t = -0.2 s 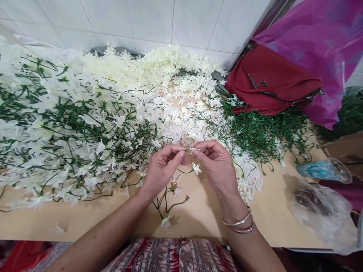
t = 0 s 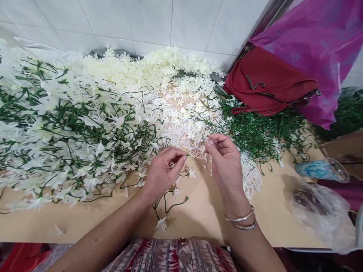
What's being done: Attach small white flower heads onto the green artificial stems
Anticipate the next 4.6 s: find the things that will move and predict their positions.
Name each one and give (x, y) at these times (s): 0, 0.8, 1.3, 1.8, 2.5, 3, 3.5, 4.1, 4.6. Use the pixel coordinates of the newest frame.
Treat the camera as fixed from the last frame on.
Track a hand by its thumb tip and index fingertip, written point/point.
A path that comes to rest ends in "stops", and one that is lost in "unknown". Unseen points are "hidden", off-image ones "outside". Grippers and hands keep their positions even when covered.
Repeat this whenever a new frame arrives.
green forked stem with white flowers: (185, 165) (178, 158) (179, 158) (180, 159) (180, 158) (180, 156) (182, 159) (177, 158) (181, 159)
small white flower head: hidden (182, 148) (182, 149) (184, 148) (184, 149) (185, 150) (188, 154) (182, 149) (185, 150)
left hand: (185, 157)/(187, 158) (180, 149)/(182, 150) (183, 149)/(181, 152) (184, 152)/(184, 150) (183, 150)/(181, 153) (185, 151)/(181, 155) (187, 156)/(186, 157) (182, 146)/(178, 151) (185, 149)/(182, 152)
right hand: (204, 142)/(207, 138) (187, 152)/(180, 151) (187, 152)/(185, 152) (188, 151)/(186, 153) (188, 151)/(190, 154) (197, 149)/(198, 147) (192, 154)/(190, 157) (203, 144)/(208, 140) (190, 151)/(192, 152)

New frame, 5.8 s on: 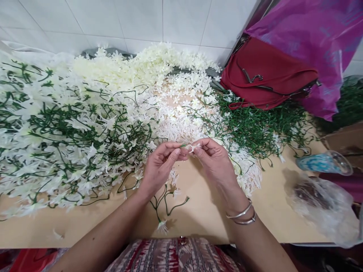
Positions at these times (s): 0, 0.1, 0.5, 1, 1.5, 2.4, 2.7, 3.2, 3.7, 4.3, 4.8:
green forked stem with white flowers: (184, 150) (184, 154) (186, 164) (184, 166) (183, 163) (185, 163) (134, 113) hidden hidden hidden hidden
green sprig with white blossoms: (158, 215) (158, 215) (158, 215) (158, 215) (158, 215) (158, 215) (158, 215) (158, 215) (158, 215) (155, 190) (163, 200)
green forked stem with white flowers: (170, 208) (170, 208) (170, 208) (170, 208) (170, 208) (170, 208) (170, 208) (170, 208) (171, 209) (158, 181) (163, 178)
small white flower head: (191, 149) (191, 151) (190, 152) (187, 154) (185, 153) (188, 152) hidden hidden hidden hidden hidden
left hand: (183, 149)/(182, 147) (184, 150)/(184, 149) (184, 154)/(184, 155) (183, 153)/(181, 157) (183, 151)/(183, 154) (185, 154)/(184, 156) (115, 129)/(151, 114) (178, 149)/(184, 142) (178, 193)/(183, 186) (153, 161)/(166, 160) (156, 168)/(165, 158)
right hand: (192, 147)/(194, 147) (192, 148)/(194, 149) (190, 152)/(191, 153) (184, 153)/(188, 154) (184, 152)/(188, 151) (187, 150)/(188, 149) (199, 142)/(198, 141) (190, 151)/(189, 156) (202, 143)/(200, 141) (208, 139)/(210, 136) (204, 141)/(206, 142)

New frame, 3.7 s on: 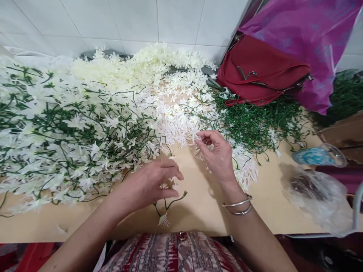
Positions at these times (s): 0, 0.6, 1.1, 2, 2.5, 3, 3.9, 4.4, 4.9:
green sprig with white blossoms: (159, 212) (153, 185) (159, 193) stops
green forked stem with white flowers: (169, 203) (157, 177) (161, 173) stops
small white flower head: hidden hidden hidden (183, 112) (189, 132) (192, 136) (192, 137) (194, 138) (193, 140)
left hand: (175, 188)/(181, 181) (151, 158)/(164, 157) (153, 164)/(162, 154) (182, 117)/(185, 118) (190, 128)/(184, 131) (194, 139)/(189, 140) (191, 138)/(189, 140) (191, 141)/(188, 137) (161, 166)/(164, 166)
right hand: (198, 140)/(197, 137) (204, 136)/(206, 133) (200, 137)/(202, 138) (202, 136)/(199, 138) (202, 135)/(205, 135) (196, 140)/(195, 143) (194, 141)/(193, 141) (198, 139)/(200, 140) (196, 142)/(198, 143)

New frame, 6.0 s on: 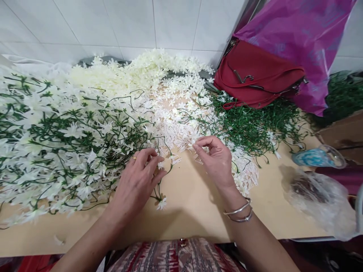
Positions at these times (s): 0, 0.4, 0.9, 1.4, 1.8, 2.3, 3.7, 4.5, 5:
green forked stem with white flowers: (163, 176) (162, 175) (162, 175) (163, 174) (164, 173) (165, 172) (176, 172) (176, 169) (176, 169)
small white flower head: (192, 144) (191, 144) (191, 144) (191, 144) (191, 145) (189, 145) (182, 157) stops
left hand: (161, 167)/(162, 160) (160, 167)/(161, 160) (156, 168)/(160, 163) (166, 170)/(170, 167) (169, 170)/(171, 170) (162, 178)/(162, 173) (176, 162)/(177, 162) (177, 160)/(178, 161) (175, 159)/(177, 161)
right hand: (195, 145)/(198, 147) (194, 145)/(197, 146) (193, 145)/(196, 147) (194, 145)/(196, 147) (195, 145)/(197, 148) (193, 146)/(195, 148) (184, 158)/(189, 155) (180, 158)/(186, 156) (178, 158)/(185, 157)

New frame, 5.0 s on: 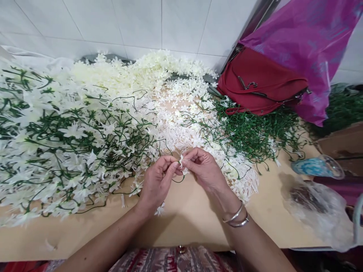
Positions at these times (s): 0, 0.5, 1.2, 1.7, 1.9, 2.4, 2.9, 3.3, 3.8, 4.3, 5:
green forked stem with white flowers: (178, 173) (179, 174) (181, 173) (180, 172) (180, 171) (179, 171) (177, 170) (178, 167) (133, 168) hidden hidden
small white flower head: (181, 161) (180, 162) (184, 163) (182, 164) (184, 163) (183, 164) (179, 164) (179, 155) (138, 145) hidden hidden
left hand: (178, 163)/(179, 165) (176, 164)/(177, 166) (177, 163)/(179, 166) (177, 164)/(179, 167) (177, 163)/(179, 166) (176, 164)/(179, 167) (174, 163)/(176, 166) (173, 156)/(174, 157) (149, 151)/(157, 153) (164, 154)/(180, 153) (179, 159)/(178, 153)
right hand: (181, 162)/(187, 162) (180, 163)/(187, 164) (184, 162)/(186, 162) (182, 162)/(185, 163) (184, 161)/(186, 161) (183, 161)/(185, 163) (179, 162)/(182, 163) (190, 151)/(189, 145) (193, 150)/(191, 148) (198, 145)/(198, 139) (187, 158)/(178, 160)

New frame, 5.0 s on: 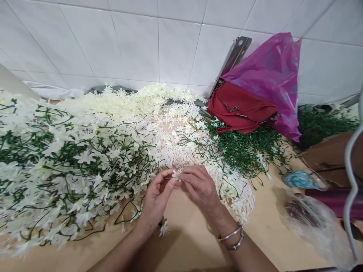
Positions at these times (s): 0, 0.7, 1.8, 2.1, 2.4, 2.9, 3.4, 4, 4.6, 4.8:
small white flower head: (176, 175) (178, 184) (173, 173) (174, 173) (174, 173) (177, 177) (175, 175) (179, 176) (181, 173) (181, 176)
left hand: (177, 178)/(175, 172) (179, 183)/(178, 183) (173, 175)/(171, 173) (173, 175)/(172, 172) (173, 176)/(172, 171) (177, 181)/(178, 175) (174, 176)/(175, 173) (176, 183)/(180, 174) (178, 187)/(182, 171) (180, 189)/(184, 173)
right hand: (184, 176)/(176, 178) (190, 165)/(186, 160) (190, 166)/(193, 162) (184, 173)/(187, 171) (180, 178)/(179, 176) (180, 175)/(184, 175) (182, 176)/(178, 178) (182, 179)/(183, 182) (180, 176)/(184, 165) (181, 175)/(178, 170)

